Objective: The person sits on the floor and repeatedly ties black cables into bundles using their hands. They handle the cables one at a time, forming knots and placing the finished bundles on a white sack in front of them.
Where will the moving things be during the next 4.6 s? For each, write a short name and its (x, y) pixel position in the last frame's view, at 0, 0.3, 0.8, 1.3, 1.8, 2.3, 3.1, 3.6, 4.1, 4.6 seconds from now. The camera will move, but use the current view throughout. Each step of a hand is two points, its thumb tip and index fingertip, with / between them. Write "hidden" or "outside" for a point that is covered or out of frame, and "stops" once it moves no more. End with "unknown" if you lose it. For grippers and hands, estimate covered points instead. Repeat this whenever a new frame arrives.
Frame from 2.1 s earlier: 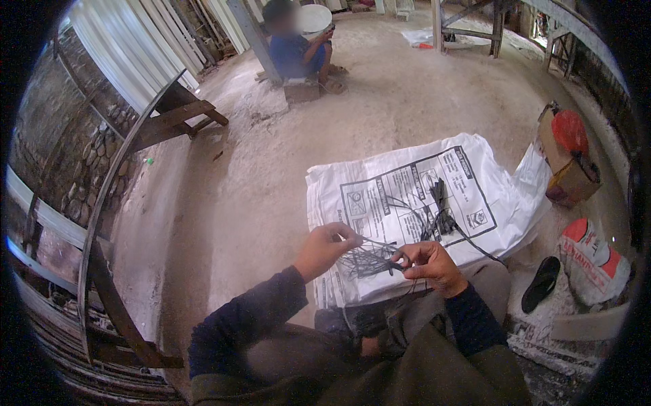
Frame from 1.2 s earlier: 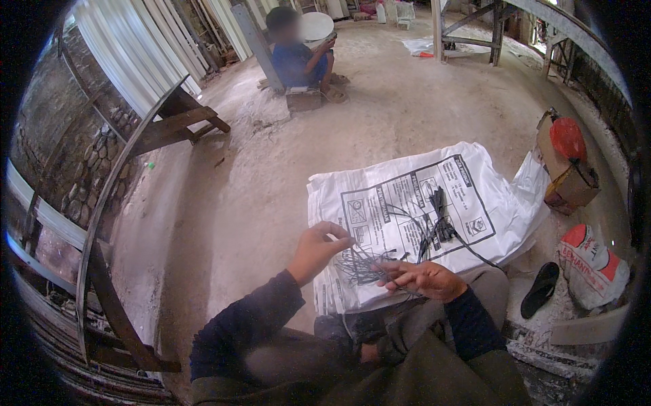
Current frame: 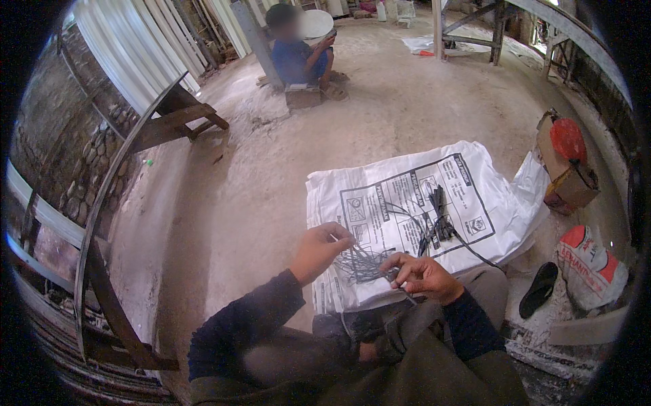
thin black cable: (370, 258) (387, 257) (396, 250) (371, 258) (398, 265) (382, 245) (395, 264) (404, 256) (367, 250) (377, 266)
left hand: (350, 243)/(349, 243) (366, 266)/(367, 264) (374, 264)/(370, 263) (352, 245)/(349, 246) (380, 293)/(378, 288) (353, 242)/(349, 242) (379, 280)/(380, 277) (394, 289)/(390, 284) (342, 235)/(339, 231) (355, 257)/(353, 252)
right hand: (410, 289)/(398, 287) (402, 265)/(408, 256) (417, 242)/(417, 234) (409, 288)/(394, 285) (407, 251)/(408, 246) (407, 252)/(407, 250) (402, 253)/(409, 251) (407, 234)/(410, 229) (404, 277)/(398, 277) (390, 294)/(392, 287)

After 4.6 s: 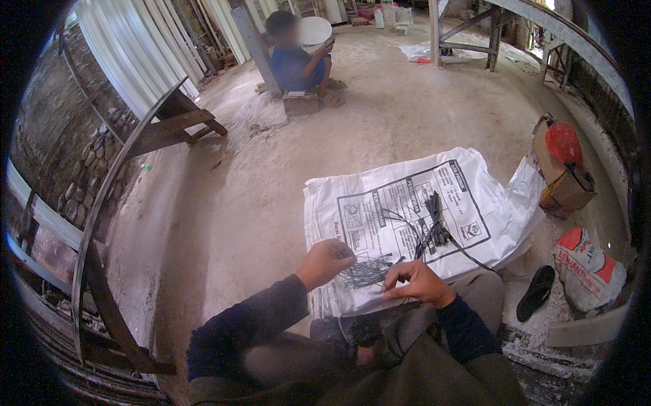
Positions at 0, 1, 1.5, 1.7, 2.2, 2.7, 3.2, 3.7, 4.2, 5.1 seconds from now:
thin black cable: (373, 270) (400, 269) (356, 256) (342, 263) (354, 267) (361, 271) hidden hidden hidden hidden
thin black cable: hidden hidden hidden hidden (417, 252) (417, 252) (414, 270) (414, 258) (383, 253) (415, 223)
left hand: (351, 262)/(349, 257) (398, 307)/(394, 299) (331, 241)/(333, 240) (325, 238)/(326, 241) (333, 251)/(332, 254) (337, 272)/(337, 271) (341, 278)/(340, 275) (349, 274)/(350, 261) (362, 261)/(371, 244) (326, 242)/(333, 238)
right hand: (386, 298)/(388, 291) (391, 244)/(394, 242) (384, 270)/(385, 269) (363, 295)/(368, 293) (380, 283)/(382, 281) (403, 268)/(404, 258) (412, 279)/(413, 269) (421, 250)/(418, 240) (395, 259)/(390, 243) (501, 219)/(496, 205)

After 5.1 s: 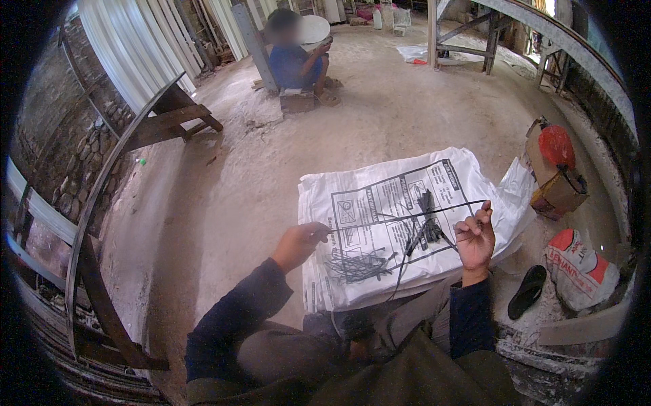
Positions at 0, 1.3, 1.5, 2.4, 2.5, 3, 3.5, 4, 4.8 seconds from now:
thin black cable: (407, 217) (368, 225) (383, 221) (367, 219) (374, 215) (398, 231) (398, 250) (388, 252) (394, 241)
left hand: (320, 235)/(326, 232) (378, 256)/(381, 255) (378, 255)/(381, 256) (371, 245)/(376, 248) (371, 246)/(375, 247) (384, 253)/(380, 251) (383, 256)/(374, 241) (381, 261)/(378, 242) (379, 256)/(375, 228)
right hand: (491, 215)/(486, 202) (381, 261)/(386, 256) (382, 261)/(386, 257) (380, 260)/(380, 258) (382, 258)/(379, 259) (393, 255)/(394, 251) (389, 254)/(390, 253) (390, 253)/(388, 253) (383, 255)/(381, 251)

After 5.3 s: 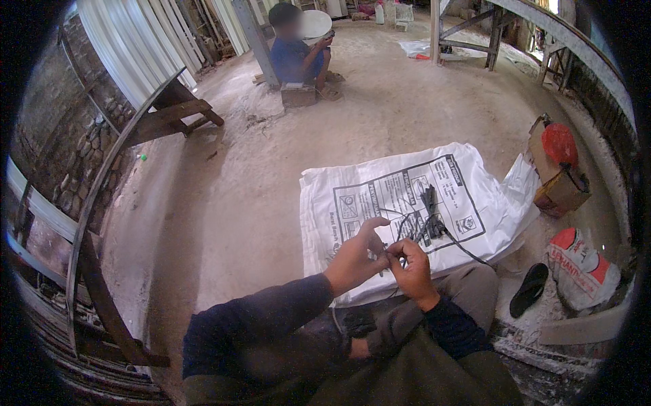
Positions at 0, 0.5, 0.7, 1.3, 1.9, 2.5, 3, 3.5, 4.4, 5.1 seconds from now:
thin black cable: (397, 244) (391, 248) (391, 249) (390, 243) (382, 244) (398, 238) (394, 232) (384, 237) (369, 241) (396, 261)
left hand: (383, 257)/(384, 223) (380, 247)/(379, 233) (380, 249)/(380, 243) (378, 249)/(378, 245) (366, 233)/(361, 234) (384, 266)/(381, 241) (361, 247)/(360, 238) (369, 245)/(367, 249) (347, 226)/(344, 223) (384, 277)/(382, 275)
right hand: (390, 253)/(391, 253) (393, 253)/(389, 249) (393, 253)/(390, 249) (384, 256)/(384, 251) (384, 257)/(386, 254) (393, 248)/(393, 246) (424, 229)/(417, 222) (402, 245)/(405, 237) (400, 265)/(394, 263) (400, 247)/(405, 242)

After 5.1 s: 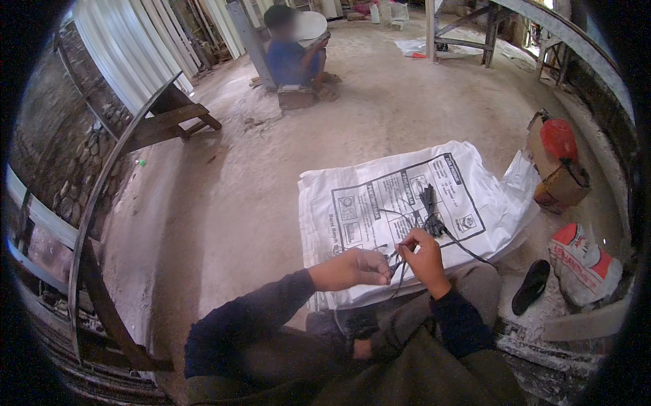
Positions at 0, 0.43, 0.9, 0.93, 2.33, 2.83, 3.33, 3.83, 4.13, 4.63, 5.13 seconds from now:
thin black cable: (396, 262) (380, 238) (366, 244) (369, 244) (363, 249) (389, 257) (390, 252) (365, 251) (378, 253) (396, 259) (369, 243)
left hand: (383, 279)/(382, 277) (355, 239)/(347, 239) (347, 234)/(342, 236) (348, 236)/(343, 237) (347, 236)/(343, 236) (374, 271)/(373, 269) (372, 265)/(366, 265) (349, 238)/(342, 240) (363, 255)/(358, 252) (388, 290)/(378, 285) (345, 232)/(338, 234)
right hand: (400, 248)/(404, 243) (406, 238)/(405, 235) (395, 271)/(393, 267) (397, 271)/(395, 265) (392, 271)/(389, 268) (396, 250)/(402, 247) (405, 241)/(404, 237) (393, 274)/(388, 268) (396, 265)/(404, 255) (401, 241)/(398, 238) (397, 251)/(394, 252)

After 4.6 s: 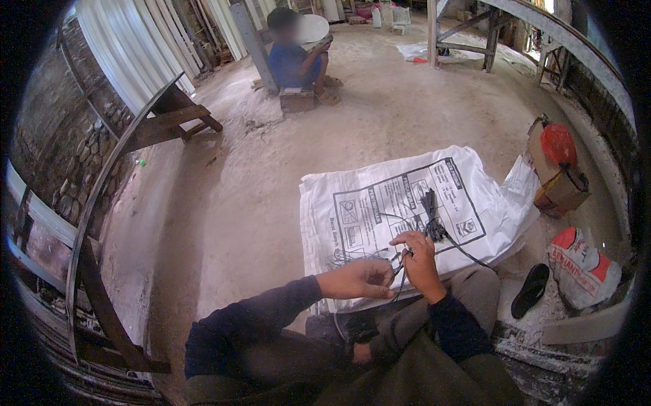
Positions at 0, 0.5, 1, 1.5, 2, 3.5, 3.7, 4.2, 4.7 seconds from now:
thin black cable: (399, 263) (372, 247) (378, 259) (393, 262) (399, 262) (399, 267) (403, 260) (391, 245) (356, 269)
left hand: (390, 294)/(380, 289) (348, 236)/(340, 237) (364, 257)/(358, 255) (385, 280)/(385, 278) (400, 296)/(399, 293) (392, 285)/(390, 285) (400, 297)/(396, 294) (369, 255)/(364, 254) (349, 251)/(345, 251)
right hand: (403, 246)/(400, 242) (399, 255)/(397, 256) (404, 280)/(406, 270) (394, 253)/(396, 249) (398, 242)/(400, 241) (396, 251)/(404, 248) (400, 242)/(403, 237) (413, 236)/(417, 234) (364, 298)/(357, 293)

